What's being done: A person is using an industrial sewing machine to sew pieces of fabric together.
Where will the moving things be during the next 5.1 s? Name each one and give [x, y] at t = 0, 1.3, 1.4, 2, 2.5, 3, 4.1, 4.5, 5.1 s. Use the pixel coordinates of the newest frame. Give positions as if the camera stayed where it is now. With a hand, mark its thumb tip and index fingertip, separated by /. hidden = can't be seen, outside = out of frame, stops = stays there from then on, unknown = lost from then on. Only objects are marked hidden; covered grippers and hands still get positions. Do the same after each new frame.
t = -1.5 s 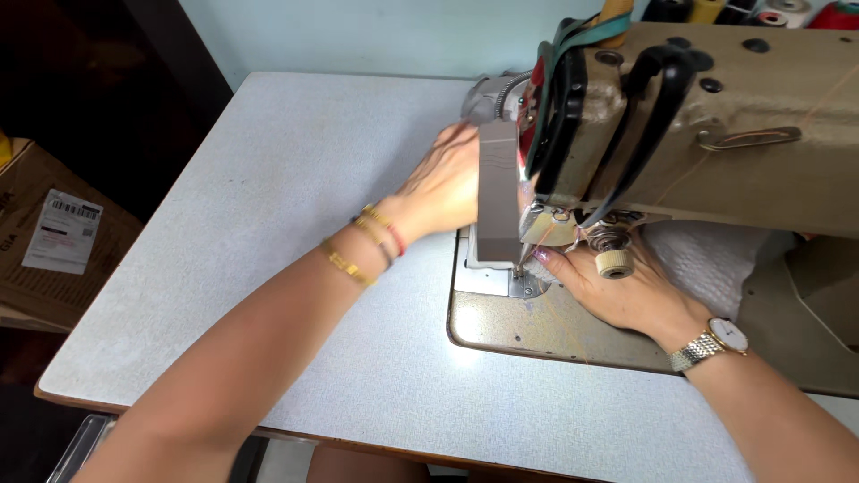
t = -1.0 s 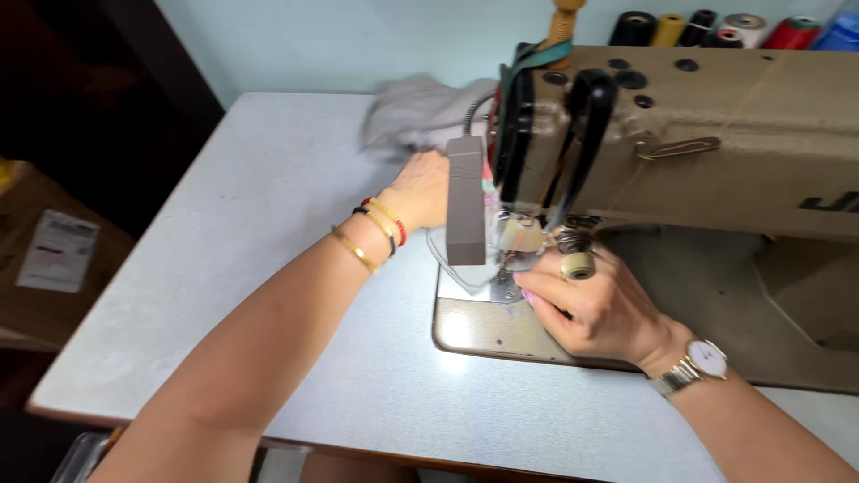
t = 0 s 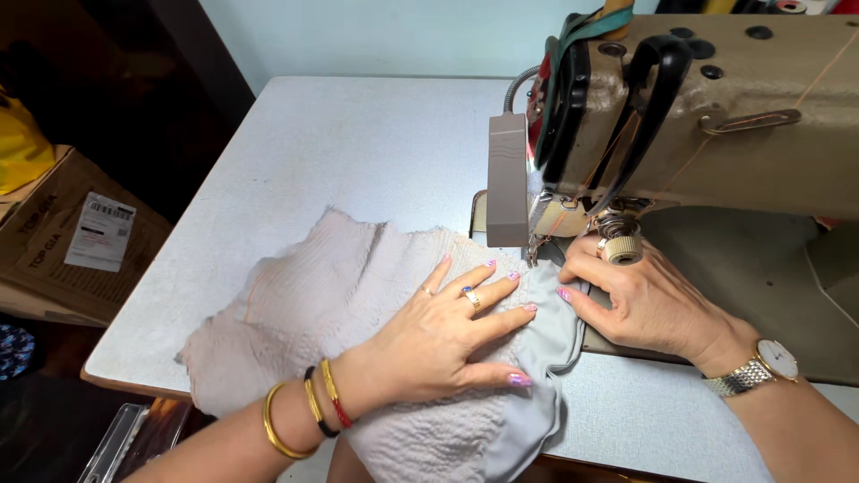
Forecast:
gray smocked fabric piece: [369, 342] [386, 337] [387, 337] [384, 329] [387, 327] [394, 315] [417, 316] [414, 316] [412, 301]
left hand: [519, 385]/[534, 312] [534, 362]/[541, 289] [537, 355]/[544, 285] [535, 346]/[525, 267] [525, 346]/[514, 266] [526, 321]/[515, 250] [563, 303]/[535, 305] [563, 376]/[545, 290] [564, 354]/[548, 280]
right hand: [567, 290]/[571, 284] [576, 263]/[557, 246] [578, 261]/[556, 243] [569, 313]/[550, 290] [566, 329]/[552, 311] [571, 310]/[556, 290] [575, 309]/[558, 298] [586, 314]/[555, 299] [590, 306]/[552, 284]

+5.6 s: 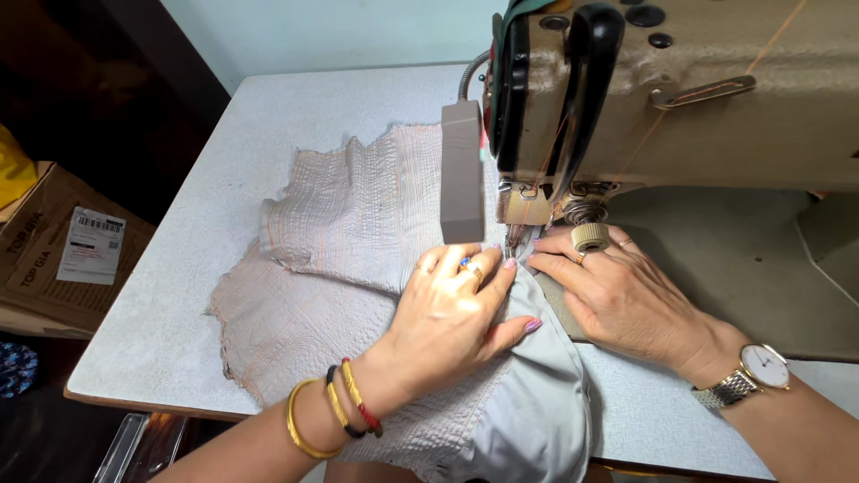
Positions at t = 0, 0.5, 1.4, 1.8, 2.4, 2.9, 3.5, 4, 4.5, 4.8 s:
gray smocked fabric piece: [383, 293] [382, 294] [381, 276] [388, 259] [381, 277] [380, 272] [387, 266] [387, 257] [393, 254] [396, 247]
left hand: [537, 327]/[511, 266] [534, 344]/[507, 292] [515, 327]/[516, 275] [510, 306]/[516, 266] [492, 380]/[497, 314] [501, 383]/[513, 326] [510, 349]/[519, 297] [516, 314]/[522, 264] [509, 362]/[494, 278] [510, 347]/[489, 262]
right hand: [576, 282]/[530, 260] [563, 283]/[525, 268] [545, 286]/[526, 252] [569, 280]/[526, 239] [555, 296]/[526, 277] [562, 292]/[531, 274] [563, 282]/[532, 240] [592, 260]/[539, 228] [569, 293]/[545, 276] [572, 283]/[546, 265]

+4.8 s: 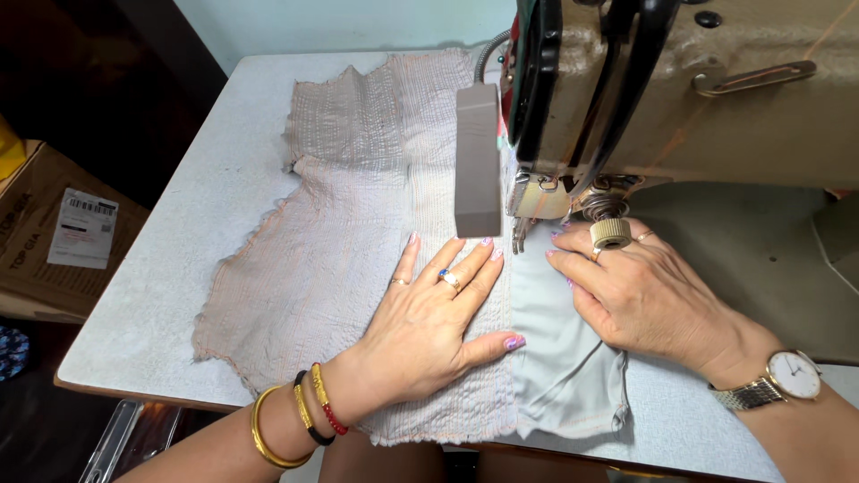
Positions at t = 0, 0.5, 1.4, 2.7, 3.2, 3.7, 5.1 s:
gray smocked fabric piece: [400, 239] [401, 223] [403, 187] [401, 153] [403, 132] [391, 138] [580, 395]
left hand: [517, 345]/[497, 257] [519, 318]/[502, 236] [513, 268]/[511, 204] [499, 260]/[501, 193] [490, 226]/[498, 167] [427, 184]/[409, 133] [479, 348]/[485, 271]
right hand: [581, 280]/[555, 261] [584, 254]/[547, 228] [562, 300]/[549, 291] [568, 270]/[546, 263] [586, 264]/[544, 236] [592, 261]/[548, 244] [649, 382]/[657, 389]

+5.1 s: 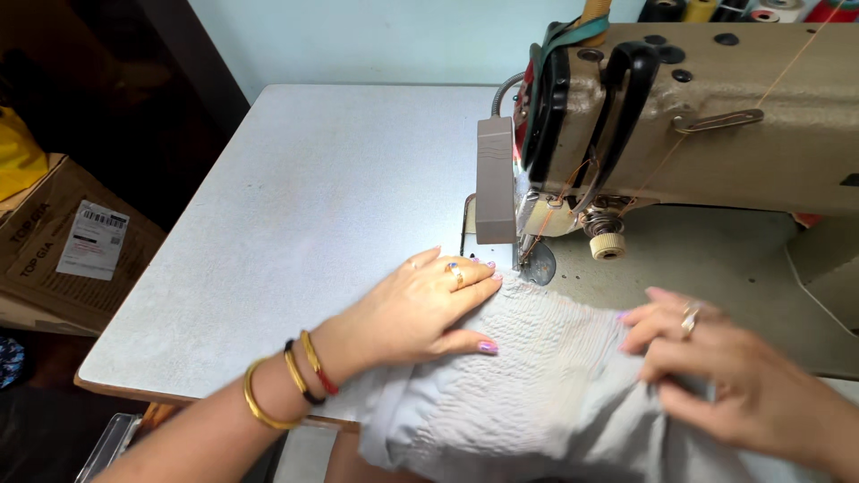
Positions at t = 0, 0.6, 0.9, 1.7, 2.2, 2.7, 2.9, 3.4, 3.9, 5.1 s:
gray smocked fabric piece: [584, 396] [629, 380] [632, 370] [639, 359] [639, 345] [634, 348] [633, 347] [642, 341] [643, 327] [644, 316]
left hand: [491, 351]/[497, 281] [545, 372]/[515, 280] [548, 357]/[515, 267] [551, 338]/[510, 252] [547, 301]/[510, 239] [539, 331]/[510, 258] [547, 349]/[508, 264] [545, 341]/[501, 252] [547, 311]/[511, 215] [532, 330]/[509, 270]
right hand: [646, 385]/[654, 391] [699, 308]/[693, 317] [691, 299]/[688, 307] [703, 267]/[695, 279] [687, 210]/[703, 233] [557, 333]/[582, 271] [571, 331]/[588, 267] [575, 317]/[587, 249] [572, 285]/[584, 240] [557, 319]/[561, 258]

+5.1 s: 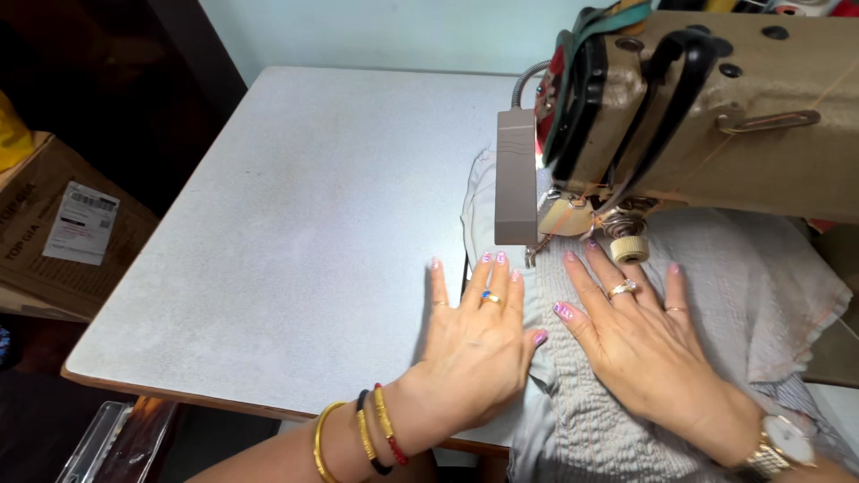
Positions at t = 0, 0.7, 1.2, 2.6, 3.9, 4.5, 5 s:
left hand: [541, 333]/[518, 270] [522, 302]/[514, 249] [518, 269]/[527, 232] [509, 252]/[507, 243] [529, 308]/[499, 290] [524, 303]/[495, 283] [521, 295]/[492, 279]
right hand: [566, 322]/[571, 260] [564, 297]/[573, 244] [566, 263]/[573, 246] [560, 298]/[569, 242] [562, 296]/[532, 269] [562, 292]/[536, 270] [566, 290]/[540, 264]

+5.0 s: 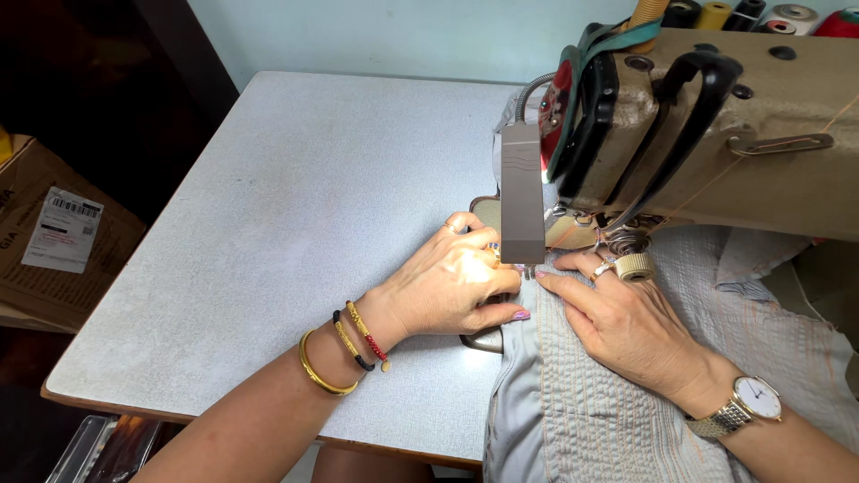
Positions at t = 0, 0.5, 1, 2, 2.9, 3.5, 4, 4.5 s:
gray smocked fabric piece: [664, 322] [664, 320] [666, 308] [685, 306] [682, 278] stops
left hand: [523, 309]/[494, 292] [521, 307]/[493, 292] [518, 289]/[508, 275] [526, 364]/[509, 293] [521, 296]/[483, 254] [523, 334]/[527, 302] [525, 341]/[513, 291] [506, 316]/[508, 274]
right hand: [567, 303]/[541, 277] [569, 299]/[541, 276] [575, 282]/[546, 267] [560, 331]/[570, 266] [560, 274]/[575, 249] [566, 306]/[568, 257] [559, 309]/[562, 256] [562, 302]/[568, 256]

